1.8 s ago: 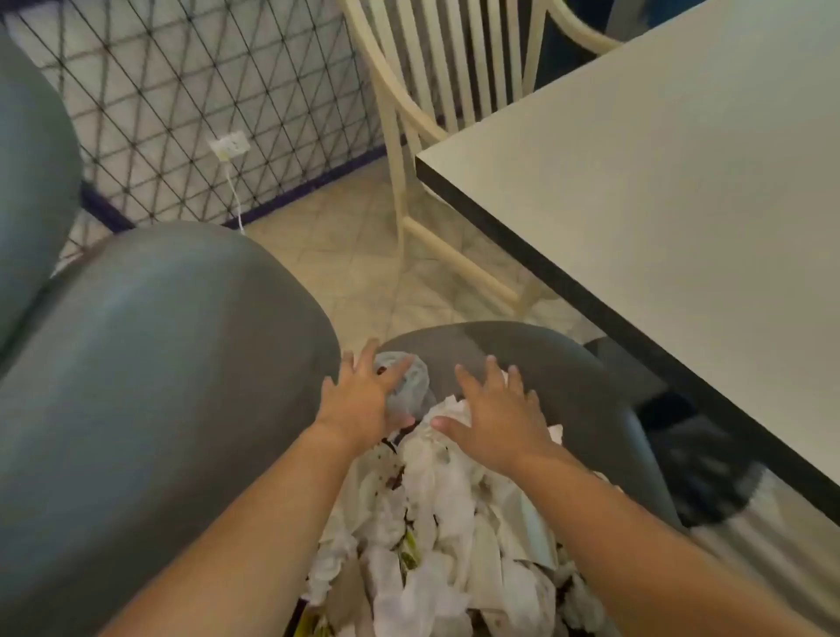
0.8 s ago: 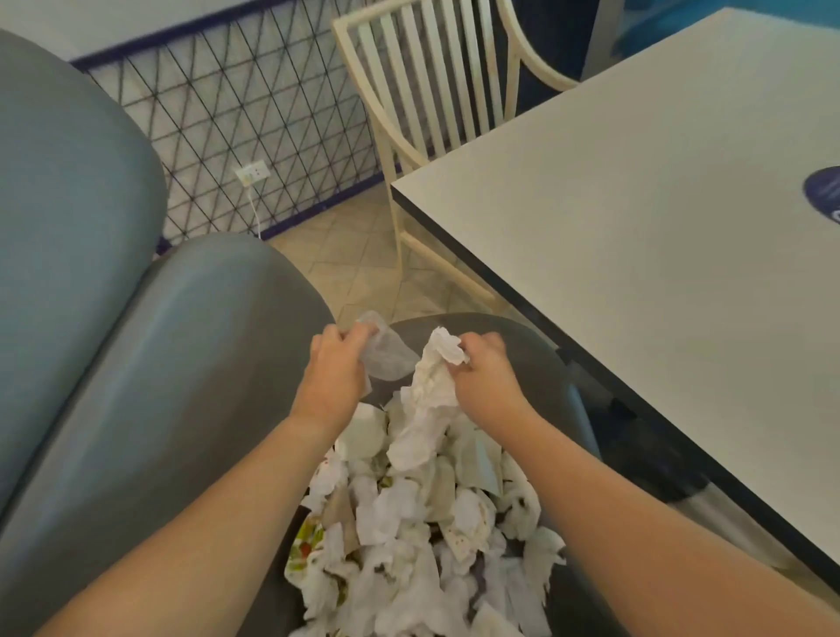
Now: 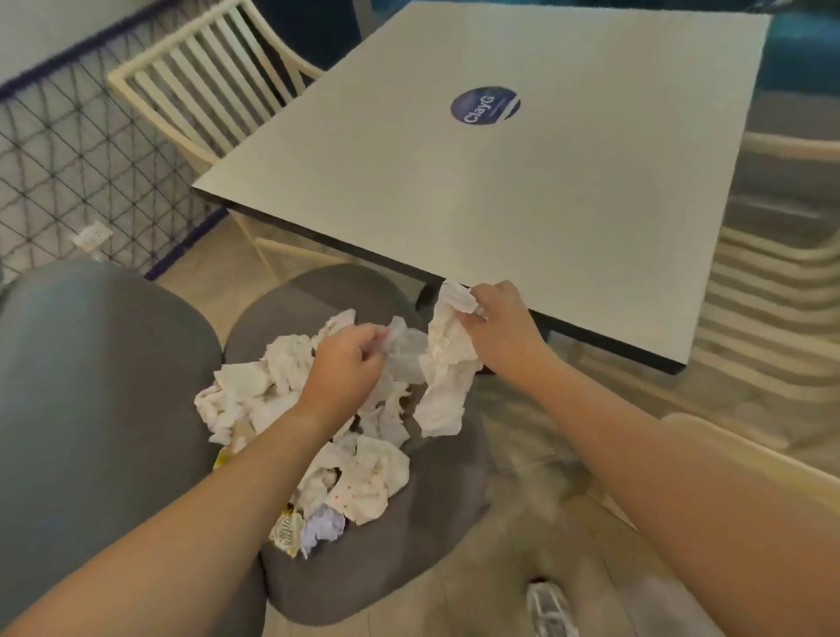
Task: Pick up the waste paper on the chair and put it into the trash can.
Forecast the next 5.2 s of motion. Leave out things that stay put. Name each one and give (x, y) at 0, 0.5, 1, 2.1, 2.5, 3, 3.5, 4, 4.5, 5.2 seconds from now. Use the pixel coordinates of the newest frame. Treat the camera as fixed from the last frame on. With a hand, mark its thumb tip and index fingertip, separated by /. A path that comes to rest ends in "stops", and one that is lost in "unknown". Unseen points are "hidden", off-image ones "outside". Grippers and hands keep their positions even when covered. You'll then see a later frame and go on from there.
thin translucent tissue: (404, 351) (673, 444) hidden hidden hidden hidden hidden hidden hidden hidden
long crumpled white tissue: (448, 359) (715, 476) hidden hidden hidden hidden hidden hidden hidden hidden
bunch of white tissues: hidden hidden hidden hidden (295, 352) (294, 360) (269, 336) (238, 314) (220, 273) (686, 357)
small white tissue piece: hidden hidden hidden hidden hidden (320, 343) (313, 325) (296, 328) (319, 318) (548, 415)
left hand: (377, 342)/(391, 333) (669, 427)/(673, 421) (713, 499)/(727, 481) (327, 375)/(341, 359) (288, 371)/(295, 335) (290, 368)/(290, 358) (277, 351)/(273, 316) (241, 308)/(247, 315) (208, 275)/(203, 257) (628, 322)/(645, 308)
right hand: (466, 301)/(454, 312) (756, 436)/(740, 426) (777, 544)/(766, 521) (381, 359)/(370, 350) (329, 340)/(325, 324) (334, 338)/(327, 337) (330, 321)/(312, 311) (298, 325)/(293, 315) (317, 315)/(313, 300) (637, 387)/(648, 412)

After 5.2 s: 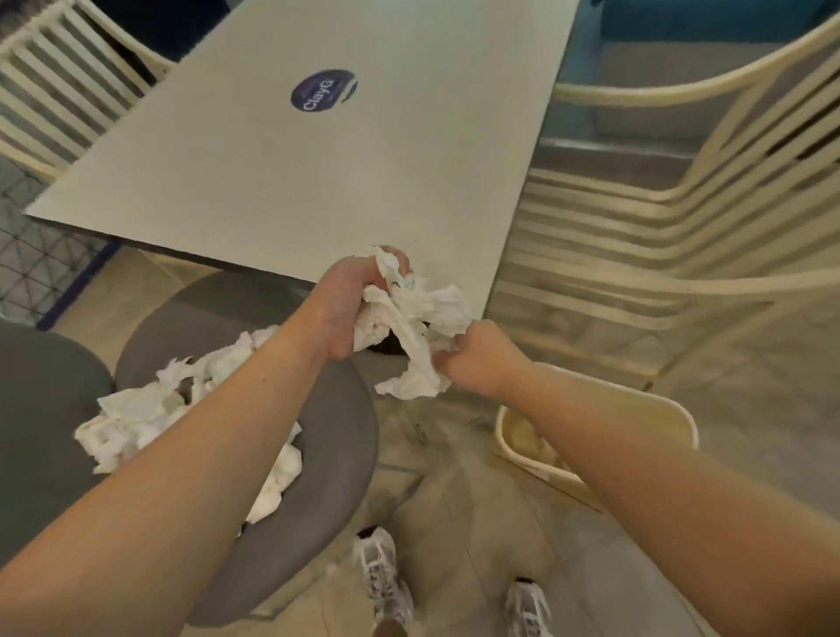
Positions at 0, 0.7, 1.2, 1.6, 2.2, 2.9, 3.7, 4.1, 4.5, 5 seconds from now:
bunch of white tissues: (404, 322) (644, 429) (580, 443) (596, 442) hidden hidden hidden hidden hidden hidden
small white tissue piece: (406, 387) (644, 445) (594, 435) hidden hidden hidden hidden hidden hidden hidden
long white tissue: hidden hidden hidden hidden hidden (213, 377) (127, 345) (117, 303) (141, 348) (221, 376)
crumpled cream napkin: hidden hidden hidden hidden hidden (230, 367) (200, 360) (171, 391) (191, 366) (308, 384)
left hand: (390, 294)/(395, 280) (614, 406)/(628, 404) (569, 426)/(579, 403) (420, 398)/(424, 391) (227, 379)/(227, 360) (215, 379)/(217, 377) (122, 312)/(117, 304) (89, 280)/(90, 278) (116, 337)/(128, 331) (235, 368)/(234, 353)
right hand: (442, 350)/(449, 372) (645, 446)/(636, 434) (606, 434)/(593, 426) (448, 395)/(442, 393) (261, 368)/(263, 353) (250, 365)/(232, 363) (220, 351)/(204, 352) (183, 382)/(169, 389) (206, 346)/(188, 353) (239, 370)/(243, 383)

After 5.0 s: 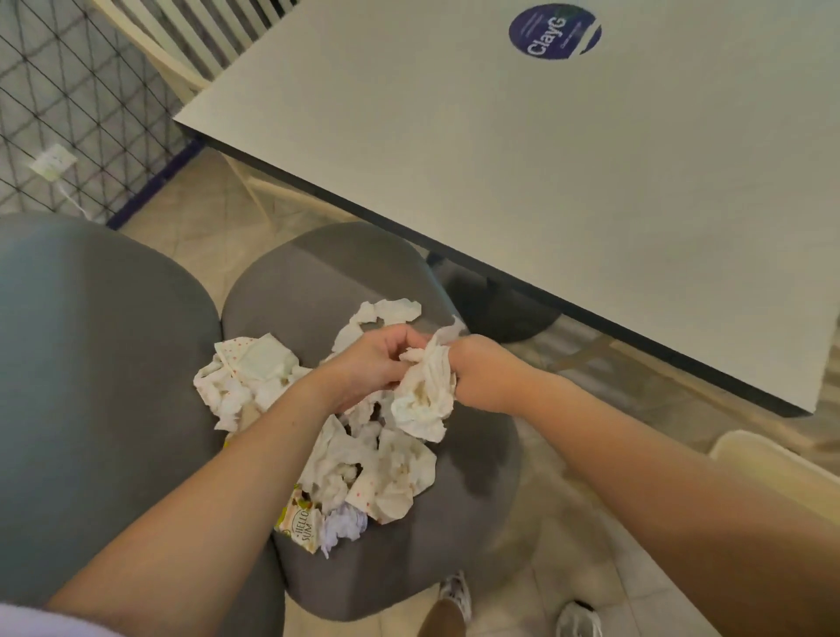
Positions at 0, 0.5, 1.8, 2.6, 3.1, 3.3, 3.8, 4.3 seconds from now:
long white tissue: (423, 387) (719, 497) outside hidden hidden hidden hidden hidden
crumpled cream napkin: (518, 417) (748, 511) hidden hidden hidden hidden hidden hidden
small white paper scrap: hidden (363, 322) (363, 322) (363, 322) (364, 329) (353, 326) (336, 319) (469, 373)
small white paper scrap: (398, 311) (398, 311) (398, 311) (398, 311) (387, 322) (382, 330) (381, 314) (501, 382)
left hand: (429, 376)/(435, 360) (726, 464)/(732, 448) (679, 484)/(684, 467) (336, 349)/(359, 326) (350, 345)/(363, 335) (344, 337)/(349, 330) (335, 328)/(336, 314) (459, 387)/(462, 370)
right hand: (434, 379)/(440, 398) (750, 505)/(740, 526) (746, 522)/(714, 480) (411, 342)/(399, 326) (398, 340)/(387, 328) (392, 334)/(387, 331) (391, 314)/(383, 312) (521, 380)/(502, 372)

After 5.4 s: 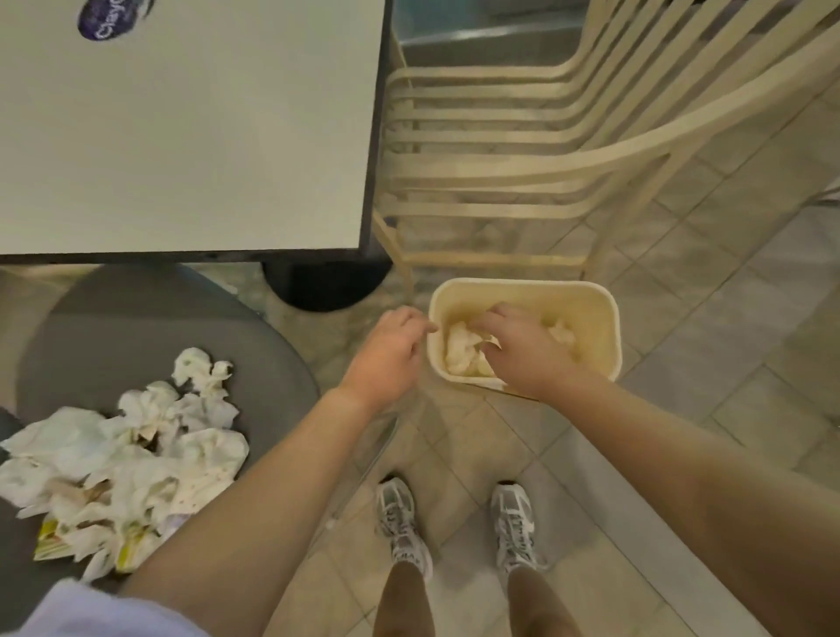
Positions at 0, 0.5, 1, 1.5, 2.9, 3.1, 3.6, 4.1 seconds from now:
curled white tissue scrap: (193, 366) (193, 366) (193, 366) (201, 363) (517, 324) (503, 355) hidden hidden
small crumpled tissue scrap: (218, 377) (217, 380) (216, 382) (215, 385) (552, 339) (524, 330) hidden hidden
left hand: (414, 341)/(436, 321) (195, 386)/(222, 363) (179, 389)/(185, 355) (186, 377)/(190, 373) (512, 343)/(518, 310) (500, 337)/(501, 306) (297, 367)/(308, 349) (142, 418)/(148, 386)
right hand: (484, 343)/(471, 326) (256, 356)/(248, 346) (199, 396)/(192, 386) (226, 389)/(214, 388) (556, 340)/(539, 324) (552, 332)/(530, 319) (349, 365)/(332, 354) (185, 397)/(170, 384)

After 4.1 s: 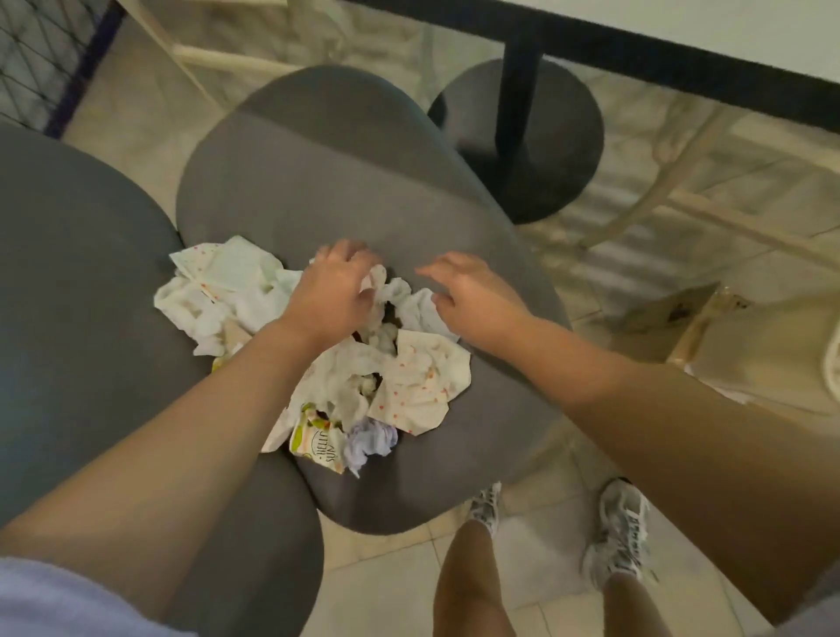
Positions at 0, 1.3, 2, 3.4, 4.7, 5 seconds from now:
folded white napkin: hidden (294, 193) (402, 253) outside outside hidden
red-dotted crumpled napkin: hidden (364, 287) (401, 320) outside outside outside
left hand: (366, 293)/(377, 254) (273, 205)/(264, 174) (388, 273)/(381, 237) outside (500, 313)/(519, 293) (349, 309)/(395, 278)
right hand: (440, 289)/(417, 263) (378, 294)/(372, 264) (409, 322)/(404, 300) outside (615, 305)/(604, 284) (473, 311)/(443, 274)

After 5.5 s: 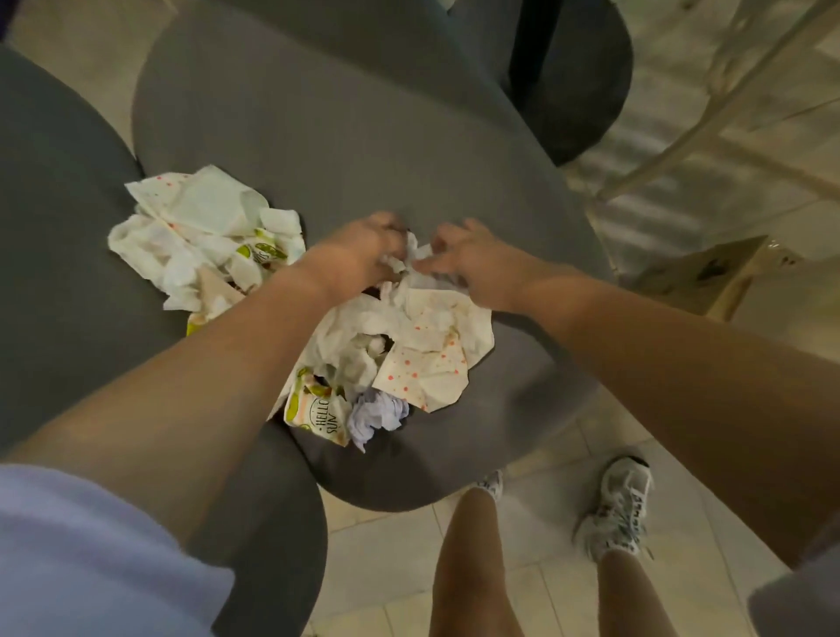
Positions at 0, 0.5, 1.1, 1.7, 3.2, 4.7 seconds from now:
small white tissue wad: (392, 264) (350, 212) (418, 196) outside hidden hidden
grayish white tissue: (420, 265) (432, 261) (486, 219) outside outside hidden
twisted white tissue: (352, 335) (352, 335) (352, 335) (352, 335) (352, 335) (334, 231)
cream dotted napkin: (449, 322) (449, 322) (449, 322) hidden hidden (455, 296)
left hand: (391, 265)/(401, 248) (324, 192)/(344, 186) (413, 181)/(418, 178) outside (579, 308)/(588, 286) (281, 205)/(278, 208)
right hand: (463, 267)/(414, 258) (459, 246)/(456, 244) (525, 205)/(504, 192) outside (719, 300)/(678, 269) (471, 288)/(477, 281)

